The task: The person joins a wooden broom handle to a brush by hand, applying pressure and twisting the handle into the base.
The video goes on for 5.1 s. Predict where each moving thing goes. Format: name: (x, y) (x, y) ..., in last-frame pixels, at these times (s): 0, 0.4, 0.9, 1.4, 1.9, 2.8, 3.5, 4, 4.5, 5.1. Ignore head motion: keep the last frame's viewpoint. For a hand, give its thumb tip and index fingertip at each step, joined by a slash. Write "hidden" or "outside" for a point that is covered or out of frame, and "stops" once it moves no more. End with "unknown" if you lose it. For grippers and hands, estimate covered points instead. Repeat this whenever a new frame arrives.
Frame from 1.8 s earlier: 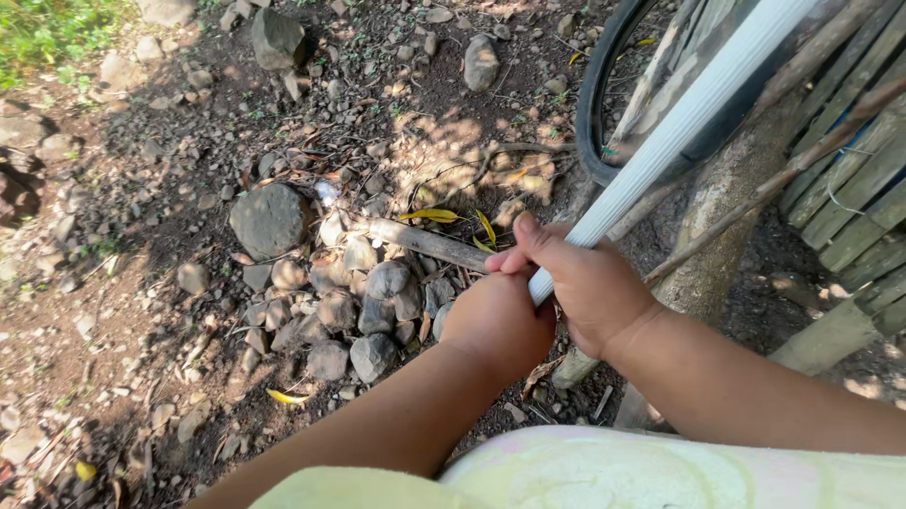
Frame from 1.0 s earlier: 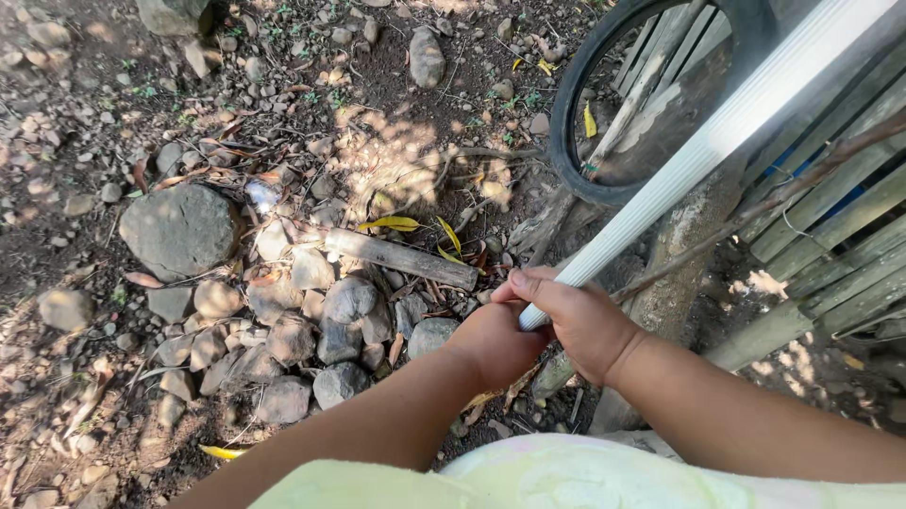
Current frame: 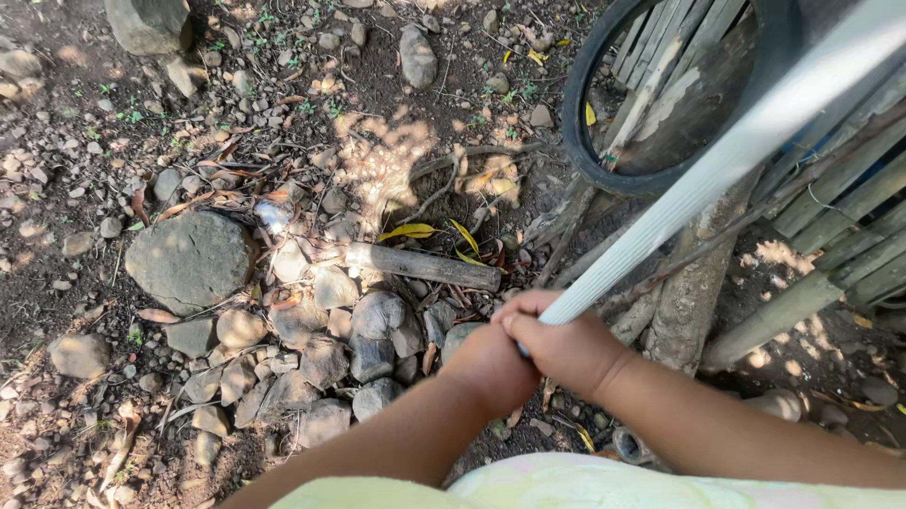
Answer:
straw broom with white ribbed handle: (623, 254) (612, 236) (641, 229) (650, 199) (670, 265) (709, 279) (709, 314) (825, 244) (738, 299) outside
left hand: (532, 361)/(537, 358) (541, 346)/(518, 349) (551, 317)/(534, 312) (574, 325)/(555, 319) (581, 382)/(562, 369) (612, 408)/(590, 392) (614, 428)/(600, 403) (687, 364)/(639, 348) (629, 421)/(619, 412) (687, 329)/(661, 319)
right hand: (509, 317)/(498, 321) (512, 300)/(498, 307) (525, 274)/(509, 279) (538, 263)/(529, 269) (548, 324)/(535, 330) (584, 338)/(575, 341) (583, 367)/(572, 368) (653, 288)/(642, 292) (608, 354)/(605, 362) (740, 212)/(703, 269)

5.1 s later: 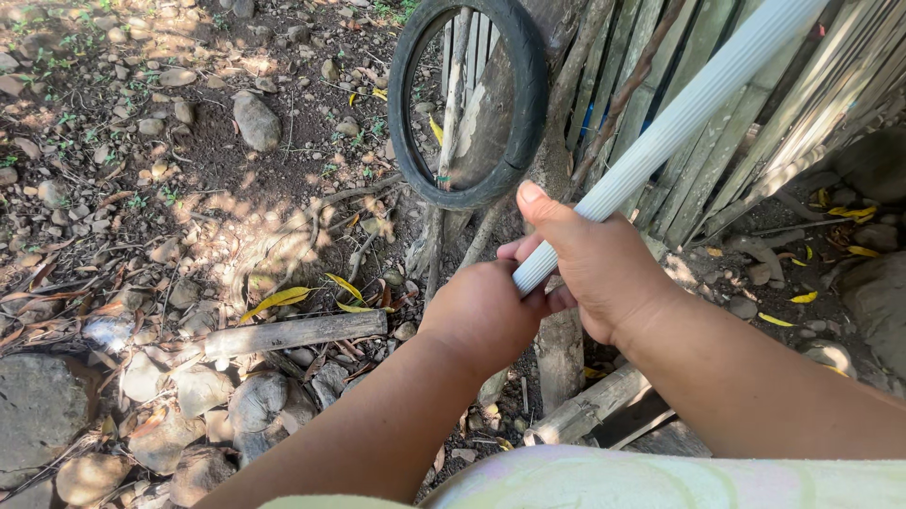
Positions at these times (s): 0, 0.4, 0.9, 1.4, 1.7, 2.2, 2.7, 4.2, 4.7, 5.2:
straw broom with white ribbed handle: (630, 170) (585, 273) (613, 205) (601, 257) (581, 232) (565, 219) (543, 264) (526, 272) (513, 192) (505, 225)
left hand: (540, 302)/(524, 302) (508, 391)/(495, 392) (498, 321)/(484, 317) (483, 356)/(474, 354) (484, 332)/(478, 332) (484, 340)/(466, 351) (451, 381)/(441, 375) (444, 393)/(431, 379) (447, 310)/(437, 301) (470, 343)/(455, 340)
right hand: (528, 202)/(525, 251) (492, 341)/(493, 357) (501, 264)/(494, 276) (483, 308)/(477, 323) (480, 290)/(477, 303) (480, 284)/(476, 295) (451, 331)/(450, 345) (433, 350)/(431, 359) (433, 265)/(436, 272) (425, 279)/(436, 310)

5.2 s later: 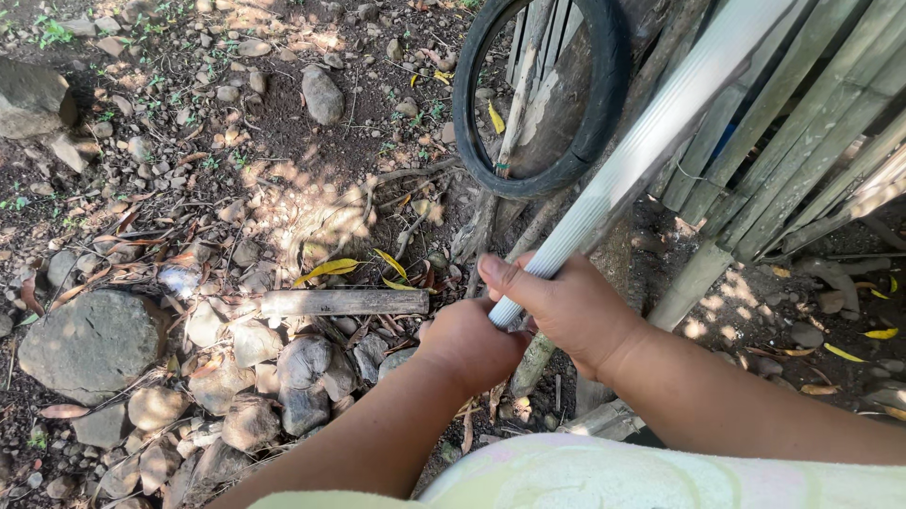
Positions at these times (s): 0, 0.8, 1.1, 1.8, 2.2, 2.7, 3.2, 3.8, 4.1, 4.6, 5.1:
straw broom with white ribbed handle: (583, 218) (642, 203) (645, 201) (603, 268) (624, 249) (645, 209) (601, 263) (629, 290) (686, 208) (727, 265) (694, 279)
left hand: (526, 337)/(509, 331) (535, 323)/(528, 314) (529, 297)/(521, 284) (518, 357)/(522, 352) (546, 356)/(533, 362) (548, 298)/(538, 302) (519, 357)/(516, 353) (548, 388)/(543, 379) (598, 326)/(565, 320) (625, 332)/(612, 299) (606, 369)/(600, 362)
right hand: (491, 265)/(497, 298) (536, 273)/(514, 279) (539, 251)/(522, 256) (491, 308)/(483, 310) (509, 311)/(492, 308) (527, 280)/(504, 267) (492, 297)/(484, 328) (512, 349)/(489, 344) (562, 270)/(544, 269) (594, 293)/(598, 307) (583, 336)/(584, 356)

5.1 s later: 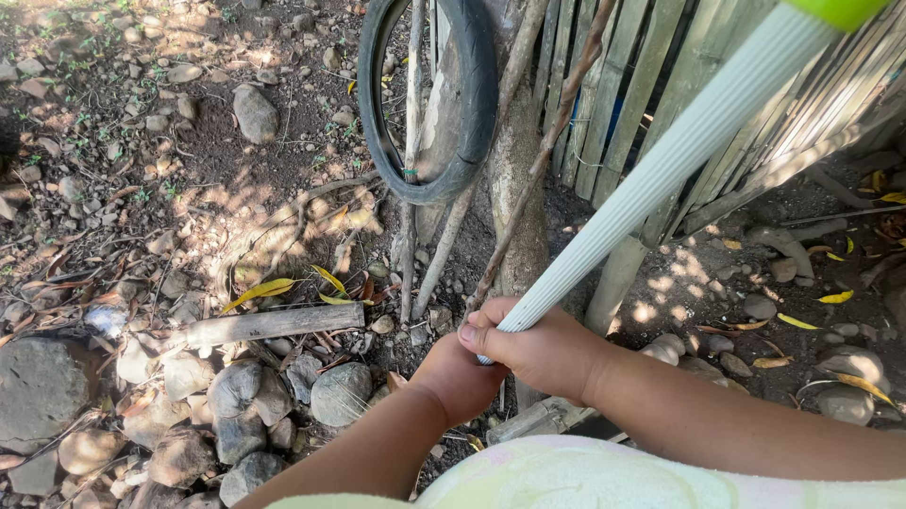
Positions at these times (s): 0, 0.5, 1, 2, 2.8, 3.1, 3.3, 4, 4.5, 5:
straw broom with white ribbed handle: (573, 263) (590, 250) (587, 254) (539, 263) (539, 249) (538, 186) (547, 220) (552, 258) (541, 245) (521, 249)
left hand: (510, 359)/(508, 352) (500, 340)/(498, 340) (492, 329)/(487, 329) (473, 367)/(467, 354) (466, 362)/(465, 359) (484, 294)/(472, 279) (498, 308)/(487, 283) (483, 337)/(461, 337) (470, 331)/(455, 326) (475, 358)/(465, 350)
right hand: (464, 330)/(472, 349) (479, 300)/(473, 323) (472, 274)/(474, 322) (434, 303)/(437, 351) (427, 289)/(430, 343) (451, 209)/(445, 269) (440, 256)/(444, 294) (450, 276)/(447, 326) (430, 283)/(432, 325) (428, 303)/(430, 344)

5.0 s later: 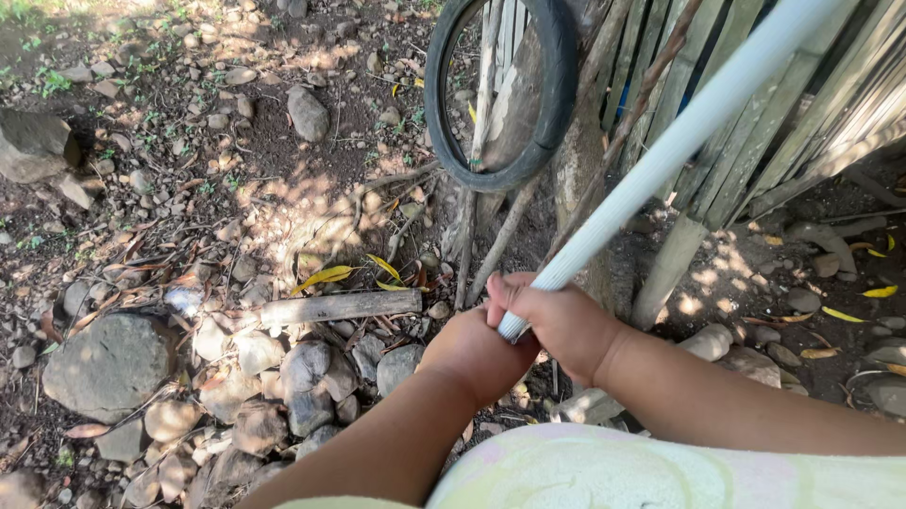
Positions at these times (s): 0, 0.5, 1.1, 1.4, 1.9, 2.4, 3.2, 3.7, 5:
straw broom with white ribbed handle: (595, 233) (604, 234) (593, 200) (593, 277) (556, 210) (535, 282) (567, 273) (651, 173) (646, 220)
left hand: (541, 343)/(527, 335) (529, 321)/(504, 311) (524, 310)/(507, 293) (521, 343)/(511, 325) (501, 306)/(481, 297) (487, 389)/(472, 381) (514, 365)/(499, 353) (596, 291)/(575, 269) (610, 342)/(573, 322)
right hand: (498, 285)/(499, 326) (500, 257)/(493, 303) (499, 236)/(490, 289) (477, 306)/(481, 342) (466, 248)/(460, 290) (439, 342)/(444, 379) (465, 336)/(471, 363) (560, 205)/(563, 268) (562, 271)/(568, 317)

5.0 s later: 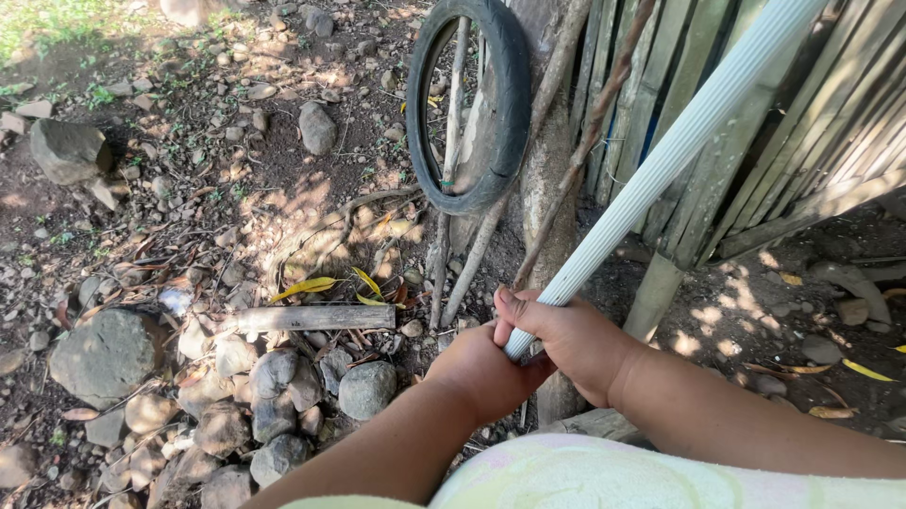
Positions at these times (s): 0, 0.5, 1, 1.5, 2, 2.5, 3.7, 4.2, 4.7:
straw broom with white ribbed handle: (595, 247) (633, 195) (588, 227) (574, 203) (567, 268) (570, 255) (554, 248) (534, 281) (515, 227)
left hand: (553, 368)/(525, 344) (553, 294)/(538, 266) (533, 341)/(518, 319) (522, 295)/(520, 284) (492, 365)/(500, 354) (502, 355)/(509, 358) (509, 352)/(488, 357) (484, 359)/(478, 345) (480, 326)/(453, 324)
right hand: (505, 294)/(509, 340) (535, 207)/(523, 267) (510, 253)/(500, 307) (474, 242)/(487, 279) (465, 315)/(479, 334) (477, 329)/(458, 325) (479, 316)/(486, 327) (432, 332)/(447, 343) (435, 293)/(439, 306)

